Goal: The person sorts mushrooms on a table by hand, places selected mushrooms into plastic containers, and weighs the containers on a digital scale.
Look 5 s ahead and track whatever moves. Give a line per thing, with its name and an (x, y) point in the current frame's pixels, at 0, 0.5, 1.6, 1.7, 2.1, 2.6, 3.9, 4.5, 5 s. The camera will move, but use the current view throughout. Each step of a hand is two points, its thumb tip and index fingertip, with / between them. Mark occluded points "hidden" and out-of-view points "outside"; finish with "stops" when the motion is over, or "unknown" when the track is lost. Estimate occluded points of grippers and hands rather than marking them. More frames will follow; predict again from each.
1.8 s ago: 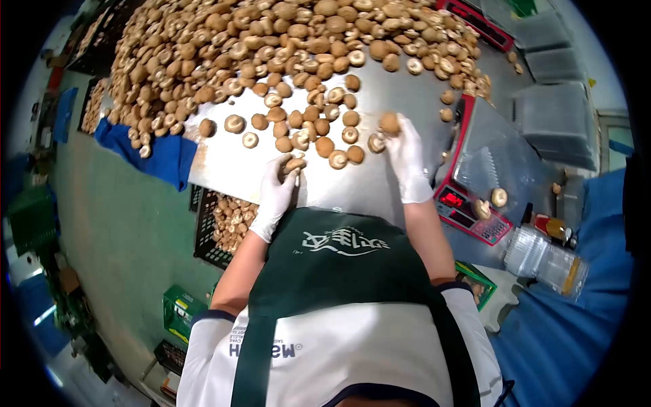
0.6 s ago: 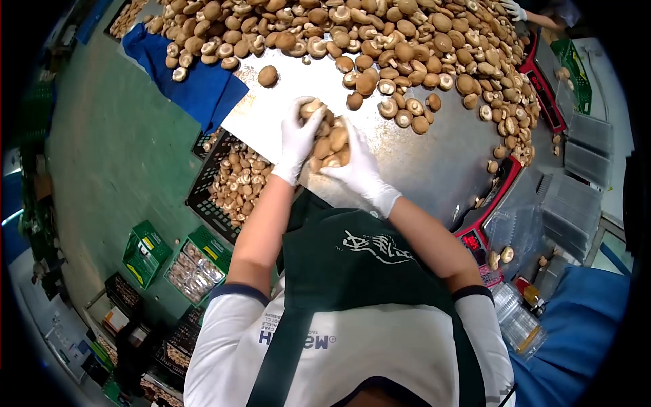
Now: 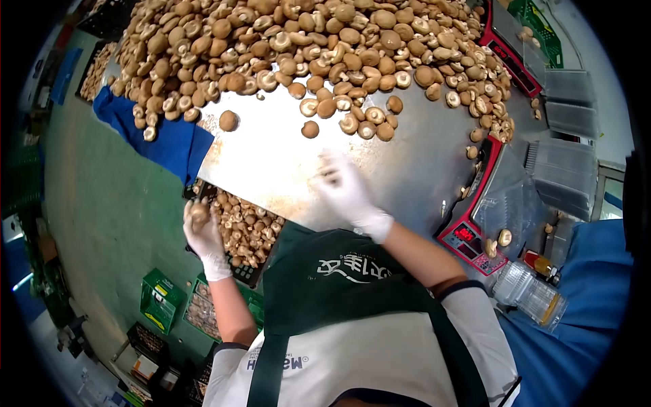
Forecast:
round brown mushroom: (229, 121) (229, 121) (229, 121) (229, 121) (229, 121) (229, 121) (233, 117) (237, 141) (236, 140)
bunch of brown mushrooms: (351, 112) (343, 106) (281, 181) (261, 202) hidden hidden hidden hidden hidden
left hand: (186, 215)/(189, 201) (334, 115)/(322, 74) (284, 198)/(275, 155) (266, 217)/(252, 180) (216, 235)/(197, 214) (229, 190)/(229, 185) (239, 122)/(225, 112) (240, 149)/(225, 135) (240, 147)/(225, 133)
right hand: (316, 181)/(323, 149) (352, 136)/(365, 86) (296, 213)/(281, 156) (272, 228)/(259, 174) (264, 215)/(255, 180) (253, 205)/(247, 195) (274, 107)/(280, 105) (214, 113)/(201, 99) (300, 94)/(297, 73)

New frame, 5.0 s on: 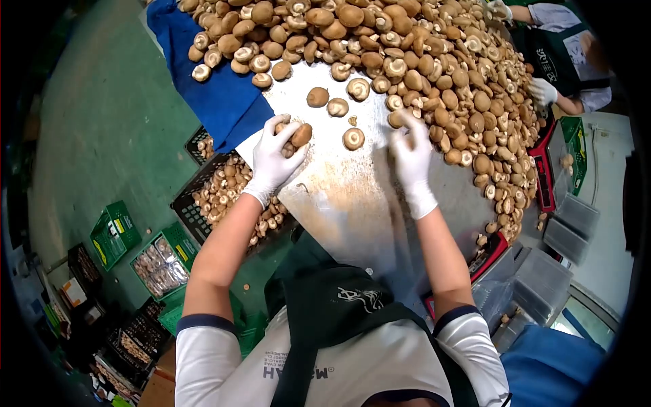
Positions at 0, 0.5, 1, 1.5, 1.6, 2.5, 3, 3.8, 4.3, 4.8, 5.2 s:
round brown mushroom: (301, 135) (300, 133) (289, 126) (287, 124) (286, 124) (273, 115) (508, 275) hidden hidden hidden hidden
handful of large mushrooms: hidden hidden hidden (419, 131) (414, 146) (431, 148) (487, 282) (488, 301) stops
left hand: (305, 147)/(298, 124) (306, 144)/(298, 121) (296, 135)/(287, 116) (296, 134)/(286, 114) (295, 133)/(285, 114) (286, 121)/(283, 112) (514, 282)/(512, 271) (459, 245)/(475, 222) (449, 129)/(458, 102) (416, 203)/(422, 171) (398, 187)/(404, 162)
right hand: (393, 132)/(402, 111) (362, 150)/(364, 137) (318, 110)/(313, 95) (414, 135)/(432, 123) (410, 151)/(425, 135) (451, 144)/(446, 131) (514, 304)/(511, 281) (496, 320)/(513, 312) (471, 126)/(484, 116) (437, 216)/(449, 200) (465, 162)/(474, 148)

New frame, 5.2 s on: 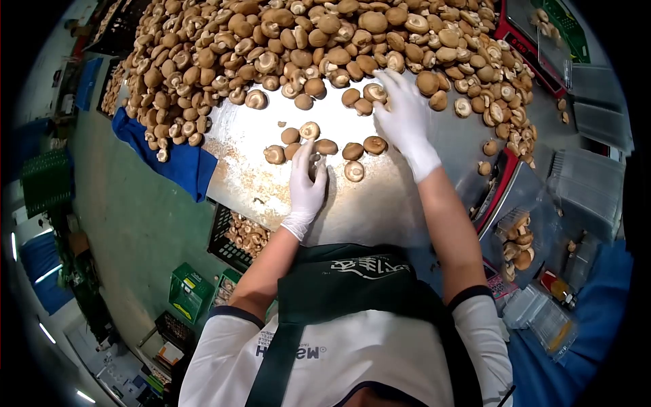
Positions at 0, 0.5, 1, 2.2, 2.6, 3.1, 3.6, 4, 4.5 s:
handful of small mushrooms: hidden (338, 163) (356, 159) (338, 169) (328, 173) (316, 182) (255, 214) hidden hidden
handful of large mushrooms: hidden (402, 119) (402, 119) (446, 149) (398, 107) (401, 103) (406, 120) (412, 178) (543, 261)
left hand: (322, 163)/(312, 138) (317, 162)/(318, 157) (361, 159)/(351, 138) (317, 156)/(342, 150) (303, 160)/(332, 153) (312, 186)/(310, 155) (239, 214)/(254, 200) (227, 235)/(217, 227) (261, 203)/(246, 180)
right hand: (379, 97)/(381, 76) (447, 126)/(430, 117) (374, 168)/(379, 153) (465, 138)/(451, 115) (394, 111)/(389, 98) (401, 112)/(394, 94) (411, 105)/(403, 95) (438, 173)/(405, 155) (542, 263)/(555, 257)

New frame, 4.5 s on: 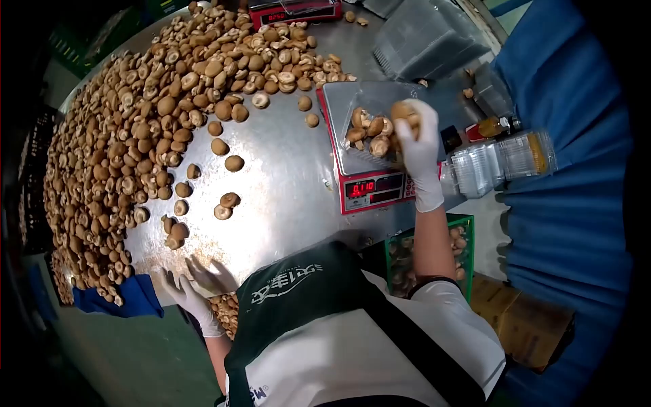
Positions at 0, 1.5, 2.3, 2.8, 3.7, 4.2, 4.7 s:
handful of large mushrooms: (405, 120) (380, 137) stops
left hand: (179, 277)/(162, 269) (187, 230)/(159, 231) (190, 225)/(170, 222) (166, 201)/(151, 192) (157, 211)/(147, 208) (150, 313)/(142, 320) (189, 238)/(204, 218)
right hand: (398, 121)/(406, 105) (214, 195)/(204, 181) (153, 186)/(144, 177) (175, 193)/(160, 181) (180, 195)/(161, 183) (171, 180)/(159, 163) (203, 216)/(196, 213)

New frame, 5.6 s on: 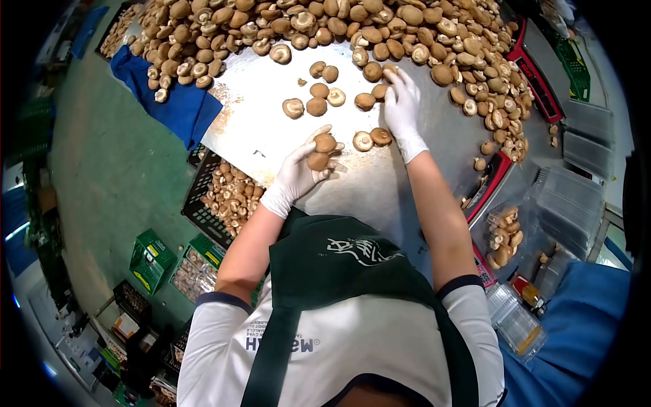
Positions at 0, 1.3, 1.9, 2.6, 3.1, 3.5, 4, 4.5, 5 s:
bunch of brown mushrooms: (325, 98) (325, 98) (340, 98) (338, 108) (336, 120) (316, 140) (238, 166) hidden hidden
small brown mushroom: hidden hidden hidden hidden hidden hidden hidden (219, 185) (309, 168)
left hand: (313, 144)/(330, 129) (325, 139)/(324, 127) (321, 69)/(308, 53) (326, 95)/(339, 71) (330, 115)/(330, 87) (306, 130)/(299, 108) (221, 174)/(205, 157) (234, 211)/(246, 200) (174, 159)/(178, 157)
right hand: (391, 89)/(390, 72) (372, 115)/(378, 98) (377, 61)/(371, 53) (357, 93)/(350, 76) (339, 103)/(348, 86) (314, 118)/(319, 103) (221, 166)/(225, 148) (218, 193)/(215, 180) (309, 178)/(305, 157)

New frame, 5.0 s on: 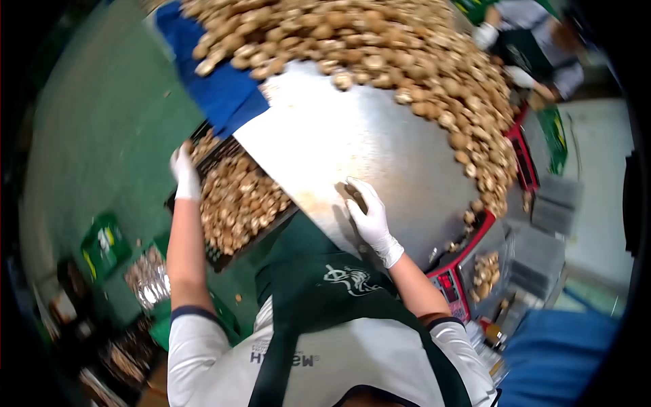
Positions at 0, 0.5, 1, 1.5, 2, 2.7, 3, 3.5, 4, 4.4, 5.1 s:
large cluster of mushrooms: hidden (438, 87) (440, 86) (438, 110) (417, 122) (417, 122) (417, 122) (417, 114) (415, 141) (411, 138) (410, 140)
small brown mushroom: hidden hidden hidden hidden (390, 171) (337, 161) (191, 147) hidden hidden hidden hidden
left hand: (184, 143)/(185, 143) (372, 91)/(374, 68) (434, 58)/(419, 33) (431, 102)/(432, 89) (343, 170)/(334, 142) (343, 168)/(335, 150) (203, 141)/(183, 142) (398, 98)/(396, 68) (398, 146)/(402, 120) (374, 149)/(365, 122) (398, 130)/(402, 110)
right hand: (350, 201)/(351, 181) (462, 199)/(454, 190) (473, 101)/(452, 92) (469, 108)/(455, 100) (386, 212)/(390, 195) (404, 166)/(420, 149) (396, 165)/(409, 146) (456, 99)/(464, 90) (430, 155)/(442, 136) (449, 178)/(473, 178) (423, 155)/(429, 144)

